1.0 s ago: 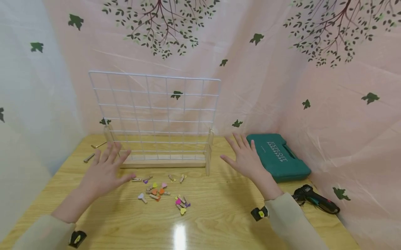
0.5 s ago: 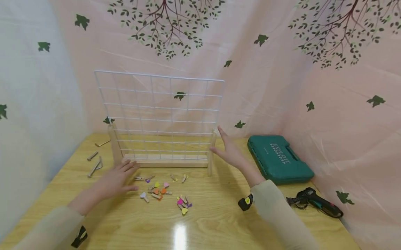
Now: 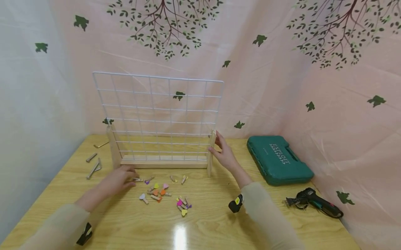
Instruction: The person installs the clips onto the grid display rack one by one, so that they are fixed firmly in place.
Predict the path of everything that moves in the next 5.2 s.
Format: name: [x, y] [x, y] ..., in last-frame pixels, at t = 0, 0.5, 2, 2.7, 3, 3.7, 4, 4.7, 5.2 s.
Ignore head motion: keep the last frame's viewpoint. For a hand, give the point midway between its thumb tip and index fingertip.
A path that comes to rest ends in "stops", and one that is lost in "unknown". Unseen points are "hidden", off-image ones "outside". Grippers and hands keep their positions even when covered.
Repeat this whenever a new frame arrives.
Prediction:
pale blue heart clip: [138, 180] [139, 185] [104, 119] stops
pale blue heart clip: [143, 199] [143, 199] [143, 199] [143, 199] [143, 199] [144, 187] [124, 149] [95, 111] [102, 110]
left hand: [138, 180] [139, 185] [98, 116] [122, 139] [145, 182] [142, 184] [122, 147] [90, 107] [97, 107]

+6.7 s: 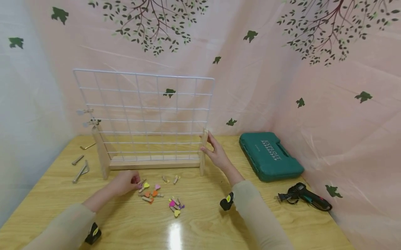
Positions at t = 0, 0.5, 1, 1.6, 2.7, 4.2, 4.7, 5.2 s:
purple heart clip: [141, 183] [133, 177] [126, 163] [90, 117] [74, 97] [78, 98] stops
yellow heart clip: [145, 187] [145, 187] [145, 187] [145, 187] [145, 187] [145, 187] [146, 187] [135, 188]
left hand: [141, 186] [137, 179] [134, 163] [93, 119] [76, 93] [135, 164] [148, 187] [139, 184]

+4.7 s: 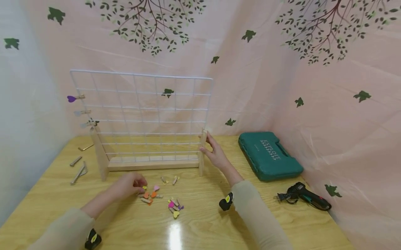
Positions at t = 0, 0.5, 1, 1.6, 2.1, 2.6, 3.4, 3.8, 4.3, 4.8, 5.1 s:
yellow heart clip: [144, 188] [133, 189] [135, 195] [136, 197] [131, 183] [62, 99] [64, 87] [65, 82] stops
orange heart clip: [145, 195] [145, 195] [145, 195] [145, 195] [145, 195] [145, 195] [145, 195] [145, 195] [145, 195] [135, 155] [100, 106]
left hand: [147, 187] [138, 185] [138, 191] [139, 197] [130, 181] [58, 97] unknown

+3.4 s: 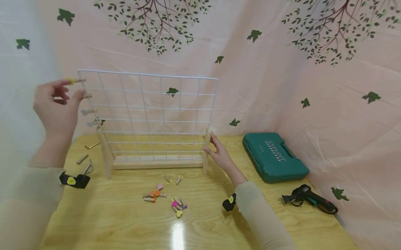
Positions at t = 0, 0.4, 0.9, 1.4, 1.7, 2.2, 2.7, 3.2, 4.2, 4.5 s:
orange heart clip: [151, 194] [151, 194] [149, 192] [139, 153] [106, 104] [84, 63] [88, 66] stops
orange heart clip: [150, 200] [150, 200] [150, 200] [150, 200] [150, 200] [150, 200] [150, 200] [150, 200] [150, 172] [131, 127]

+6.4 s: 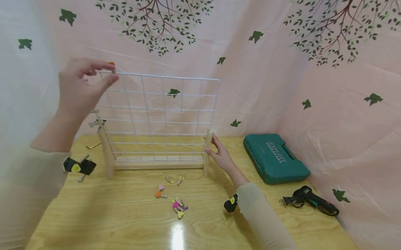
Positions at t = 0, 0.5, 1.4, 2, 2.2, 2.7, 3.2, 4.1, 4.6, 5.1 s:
orange heart clip: [160, 194] [160, 194] [161, 193] [147, 117] [137, 81] [131, 67] stops
pink heart clip: [161, 188] [161, 188] [161, 188] [161, 188] [161, 188] [161, 188] [161, 188] [161, 188] [161, 188] [159, 163]
left hand: [120, 75] [160, 167] [163, 194] [149, 115] [139, 77] [132, 58] [133, 64] [168, 159] [166, 187] [163, 163]

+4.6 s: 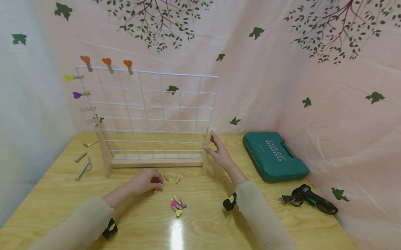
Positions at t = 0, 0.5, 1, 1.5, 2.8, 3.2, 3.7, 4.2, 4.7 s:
pink heart clip: [159, 187] [157, 161] [150, 83] [150, 64] [149, 68] stops
left hand: [164, 186] [161, 162] [151, 78] [151, 56] [87, 133] [98, 143] [104, 149] stops
right hand: [208, 138] [207, 138] [208, 138] [207, 138] [207, 139] [207, 139] [207, 140] [209, 149] [195, 187]

